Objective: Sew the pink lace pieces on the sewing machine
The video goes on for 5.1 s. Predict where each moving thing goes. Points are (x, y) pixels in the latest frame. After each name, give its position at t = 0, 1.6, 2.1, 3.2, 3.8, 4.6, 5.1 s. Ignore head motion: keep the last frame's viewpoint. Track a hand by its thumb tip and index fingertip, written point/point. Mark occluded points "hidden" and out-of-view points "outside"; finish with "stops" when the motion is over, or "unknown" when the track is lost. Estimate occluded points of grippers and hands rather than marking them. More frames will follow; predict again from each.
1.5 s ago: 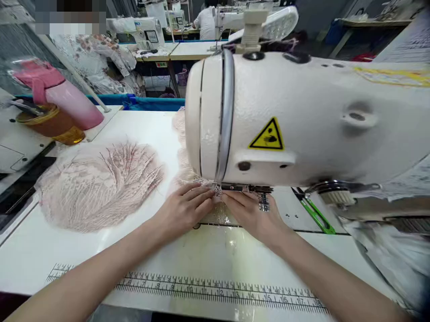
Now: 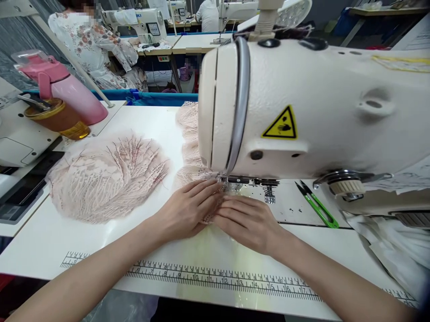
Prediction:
pink lace piece: (200, 190) (203, 189) (203, 186) (202, 183) (201, 181) (200, 176) (198, 177)
left hand: (214, 213)/(224, 195) (215, 208)/(222, 185) (215, 207)/(223, 186) (210, 195)/(215, 191) (209, 194)/(216, 188) (214, 198)/(222, 185) (214, 199)/(223, 185)

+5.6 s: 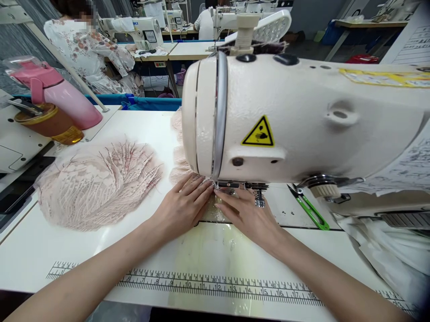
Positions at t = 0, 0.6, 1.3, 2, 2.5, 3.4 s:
pink lace piece: (99, 183) (99, 183) (99, 183) (101, 186) outside (210, 247)
left hand: (207, 202)/(215, 189) (207, 202)/(213, 186) (125, 172)/(126, 174) (78, 184)/(83, 188) unknown
right hand: (222, 200)/(216, 191) (222, 196)/(218, 187) (237, 195)/(227, 191) (233, 196)/(226, 187) unknown

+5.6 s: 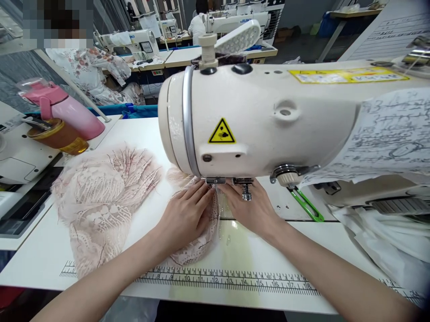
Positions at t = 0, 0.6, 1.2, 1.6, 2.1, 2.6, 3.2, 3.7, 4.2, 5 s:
pink lace piece: (193, 222) (191, 217) (196, 207) (195, 204) (194, 203) (193, 203) (194, 201) (192, 201) (190, 197) (190, 194)
left hand: (208, 206)/(215, 188) (184, 259)/(192, 252) (202, 213)/(208, 219) (203, 211)/(202, 219) (202, 218)/(207, 211) (202, 216)/(208, 209) (202, 214)/(212, 203) (198, 212)/(208, 210) (190, 209)/(202, 205) (198, 206)/(208, 190)
right hand: (232, 191)/(220, 187) (227, 211)/(220, 217) (234, 210)/(222, 211) (221, 208)/(215, 218) (220, 210)/(212, 217) (218, 209)/(215, 217) (229, 198)/(219, 204) (219, 203)/(213, 209) (215, 204)/(209, 210) (222, 197)/(211, 202)

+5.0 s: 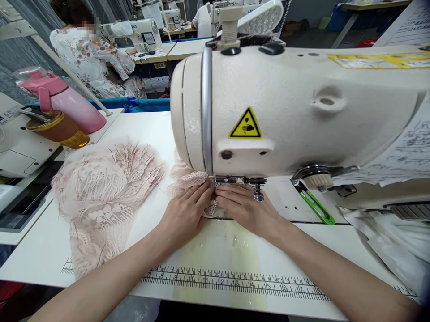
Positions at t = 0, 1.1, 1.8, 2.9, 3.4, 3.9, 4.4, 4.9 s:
pink lace piece: (195, 192) (199, 192) (196, 187) (196, 188) (197, 188) (198, 186) (196, 184) (195, 183)
left hand: (204, 205)/(214, 189) (211, 206)/(221, 190) (197, 204)/(214, 192) (211, 208)/(216, 188) (213, 208)/(219, 187) (211, 209)/(220, 192) (201, 203)/(213, 189) (204, 202)/(213, 187)
right hand: (229, 196)/(217, 201) (234, 193)/(222, 191) (225, 198)/(214, 204) (233, 193)/(220, 196) (235, 192)/(223, 191) unknown

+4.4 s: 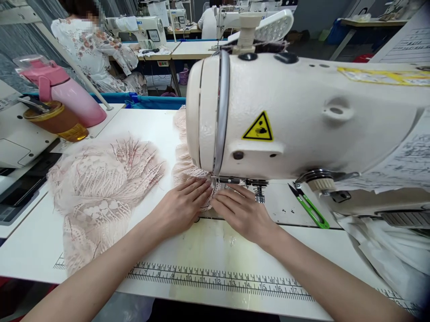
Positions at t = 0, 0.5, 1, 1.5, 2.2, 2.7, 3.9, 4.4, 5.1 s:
pink lace piece: (197, 183) (196, 182) (196, 181) (196, 180) (194, 179) (193, 176) (191, 171) (189, 167) (197, 170)
pink lace piece: (94, 233) (94, 233) (94, 233) (94, 233) (94, 233) (94, 233) (94, 233) (94, 233) (112, 238)
left hand: (200, 203)/(213, 190) (203, 201)/(213, 187) (206, 201)/(213, 186) (209, 201)/(217, 187) (208, 203)/(215, 192) (207, 200)/(213, 188) stops
right hand: (224, 197)/(214, 203) (226, 197)/(216, 202) (237, 193)/(221, 195) (238, 191)/(223, 189) (224, 200)/(219, 197) (221, 198)/(216, 190) (221, 196)/(218, 187) (226, 192)/(223, 188) (230, 195)/(226, 186)

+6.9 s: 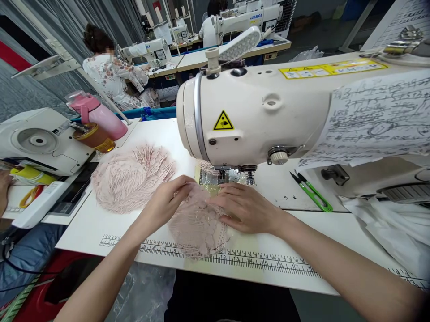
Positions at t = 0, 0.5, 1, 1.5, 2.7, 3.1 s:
pink lace piece: (199, 224) (203, 216) (202, 203) (201, 192) (202, 188) (203, 192)
left hand: (193, 186)/(196, 189) (208, 188)/(207, 186) (211, 203)/(221, 187) (218, 192)/(223, 178) (217, 192)/(223, 177) (204, 237)/(204, 206)
right hand: (218, 214)/(209, 202) (229, 197)/(220, 197) (237, 187)/(226, 191) (238, 186)/(226, 183) stops

